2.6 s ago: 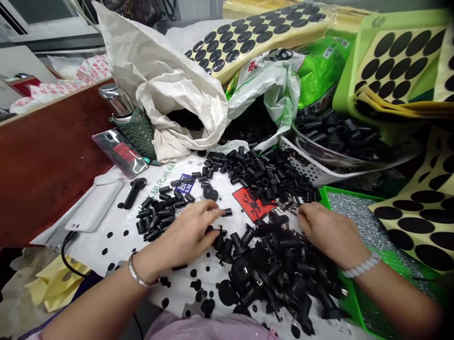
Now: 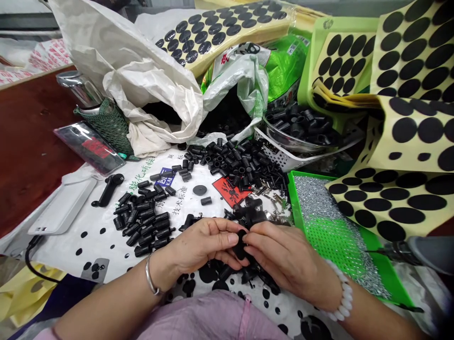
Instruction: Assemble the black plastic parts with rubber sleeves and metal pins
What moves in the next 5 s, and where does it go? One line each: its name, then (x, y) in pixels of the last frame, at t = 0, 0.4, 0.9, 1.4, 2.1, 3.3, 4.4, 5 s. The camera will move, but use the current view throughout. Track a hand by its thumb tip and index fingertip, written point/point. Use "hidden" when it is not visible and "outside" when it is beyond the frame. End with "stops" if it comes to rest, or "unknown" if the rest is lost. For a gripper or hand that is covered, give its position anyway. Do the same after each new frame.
flat metal pin: hidden (244, 245) (246, 246) (248, 252) (243, 250) hidden (235, 243) (234, 241)
black cylindrical sleeve: hidden hidden hidden hidden hidden hidden (217, 234) (222, 242)
left hand: (241, 239)/(248, 233) (239, 247)/(245, 237) (243, 250)/(247, 236) (230, 255)/(248, 242) (228, 249)/(236, 251) (193, 226)/(204, 212) (216, 239)/(223, 229) (227, 252)/(230, 238)
right hand: (255, 247)/(244, 245) (252, 250)/(244, 252) (254, 251)/(246, 253) (255, 257)/(248, 256) (245, 266)/(238, 234) unknown

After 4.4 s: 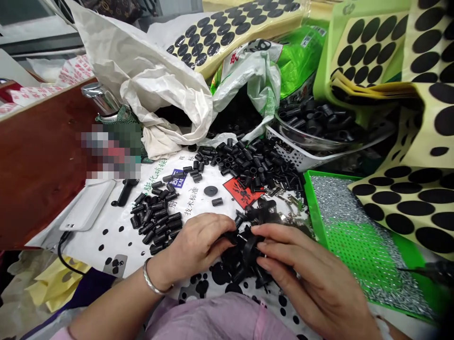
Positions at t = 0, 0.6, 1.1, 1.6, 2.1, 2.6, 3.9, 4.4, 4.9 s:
black round plastic disc: (250, 252) (247, 249) (244, 259) (243, 264) (245, 270) (255, 263) (237, 220) (231, 216) hidden
flat metal pin: (250, 246) (248, 243) hidden hidden hidden (264, 267) hidden hidden hidden
black cylindrical sleeve: (230, 236) (235, 244) (233, 256) (233, 259) (235, 267) (245, 264) (227, 218) (223, 215) hidden
left hand: (229, 240)/(236, 230) (240, 254)/(244, 240) (240, 265)/(243, 257) (241, 270)/(242, 267) (240, 280)/(241, 272) (240, 268)/(246, 256) (227, 225)/(231, 213) (223, 220)/(228, 209) (178, 181)/(177, 176)
right hand: (268, 261)/(257, 253) (264, 254)/(252, 249) (264, 262)/(249, 256) (256, 278)/(243, 248) (254, 291)/(247, 253) (252, 277)/(248, 258) (289, 204)/(298, 213) (288, 203)/(295, 213) (293, 211)/(292, 209)

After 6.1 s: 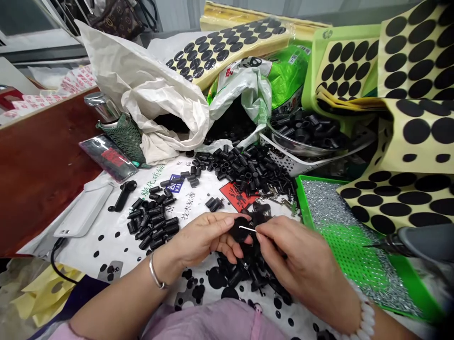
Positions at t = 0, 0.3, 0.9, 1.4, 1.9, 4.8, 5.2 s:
black round plastic disc: (240, 230) (242, 231) (241, 233) (242, 242) (242, 244) (235, 236) (234, 240)
flat metal pin: (248, 229) (250, 236) (246, 234) (245, 238) hidden (240, 233) (231, 238)
black cylindrical sleeve: hidden hidden hidden hidden hidden (193, 223) (213, 235)
left hand: (237, 220)/(250, 222) (242, 233)/(246, 221) (242, 229)/(245, 222) (244, 240)/(249, 234) (233, 243)/(235, 257) (190, 231)/(194, 216) (214, 246)/(218, 231)
right hand: (262, 237)/(255, 238) (263, 244)/(259, 252) (251, 238)/(248, 240) (253, 242)/(252, 249) (241, 257)/(236, 233) (245, 237)/(238, 230) (246, 246)/(238, 236)

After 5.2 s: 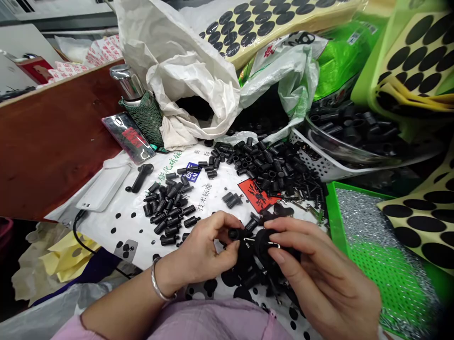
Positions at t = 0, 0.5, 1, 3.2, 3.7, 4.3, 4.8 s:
black round plastic disc: (264, 246) (258, 249) (256, 258) hidden hidden (210, 269) (235, 236)
flat metal pin: (262, 243) (260, 247) (265, 262) hidden hidden hidden (241, 236)
black cylindrical sleeve: (236, 233) (236, 238) (231, 249) hidden hidden (198, 269) (224, 235)
left hand: (236, 245)/(241, 231) (242, 244)/(246, 233) (232, 245)/(235, 248) unknown
right hand: (279, 255)/(274, 244) (275, 259)/(266, 249) (274, 269)/(265, 258) unknown

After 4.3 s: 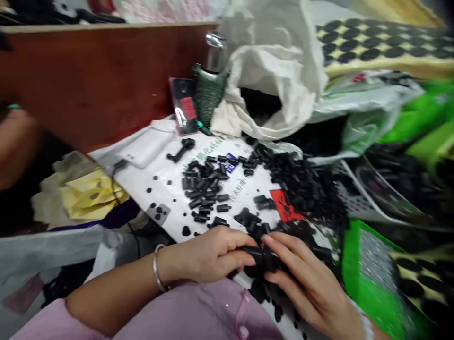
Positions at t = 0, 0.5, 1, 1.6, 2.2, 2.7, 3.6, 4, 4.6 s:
black round plastic disc: (267, 259) (289, 238) (294, 260) (302, 248) (297, 240) (299, 246) (308, 246) (317, 244) (302, 215)
flat metal pin: hidden (296, 241) hidden hidden (307, 242) (307, 248) (316, 247) (325, 244) hidden
black cylindrical sleeve: (252, 255) (278, 234) (283, 254) (289, 244) (285, 235) (287, 241) (294, 240) (301, 238) (293, 217)
left hand: (254, 259)/(261, 262) (274, 237)/(279, 231) (287, 254)/(280, 263) (288, 249)/(293, 242) (290, 240)/(288, 242) (292, 248)/(292, 248) (295, 244)/(301, 236) (300, 239)/(307, 228) (298, 221)/(292, 219)
right hand: (278, 276)/(268, 245) (291, 249)/(288, 224) (295, 274)/(296, 238) (301, 263)/(302, 230) (311, 249)/(308, 235) (311, 254)/(309, 251) (315, 251)/(315, 248) (323, 249)/(323, 245) (315, 234)/(317, 210)

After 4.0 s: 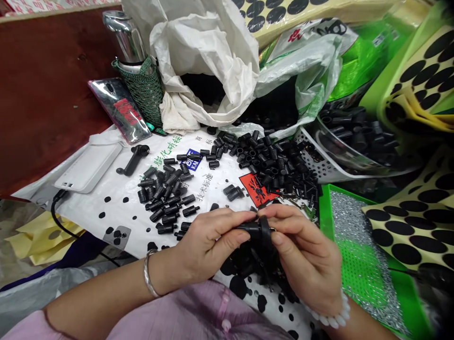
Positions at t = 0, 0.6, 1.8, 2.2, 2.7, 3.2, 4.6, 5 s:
black round plastic disc: (265, 232) (247, 204) (240, 195) (235, 192) (226, 186) (230, 190) (250, 216) (246, 217)
flat metal pin: (272, 230) hidden hidden hidden hidden hidden hidden (247, 216)
black cylindrical sleeve: (250, 230) (238, 208) (246, 200) (243, 201) (234, 193) (236, 196) (237, 215) (235, 214)
left hand: (246, 232)/(256, 216) (239, 213)/(242, 209) (238, 203)/(241, 189) (231, 200)/(234, 184) (223, 194)/(224, 179) (225, 199)/(231, 182) (234, 221)/(244, 209) (237, 221)/(244, 210)
right hand: (274, 234)/(269, 232) (260, 222)/(259, 195) (257, 211)/(247, 193) (242, 205)/(241, 196) (237, 196)/(232, 209) (240, 197)/(236, 210) (269, 226)/(263, 210) (247, 234)/(249, 200)

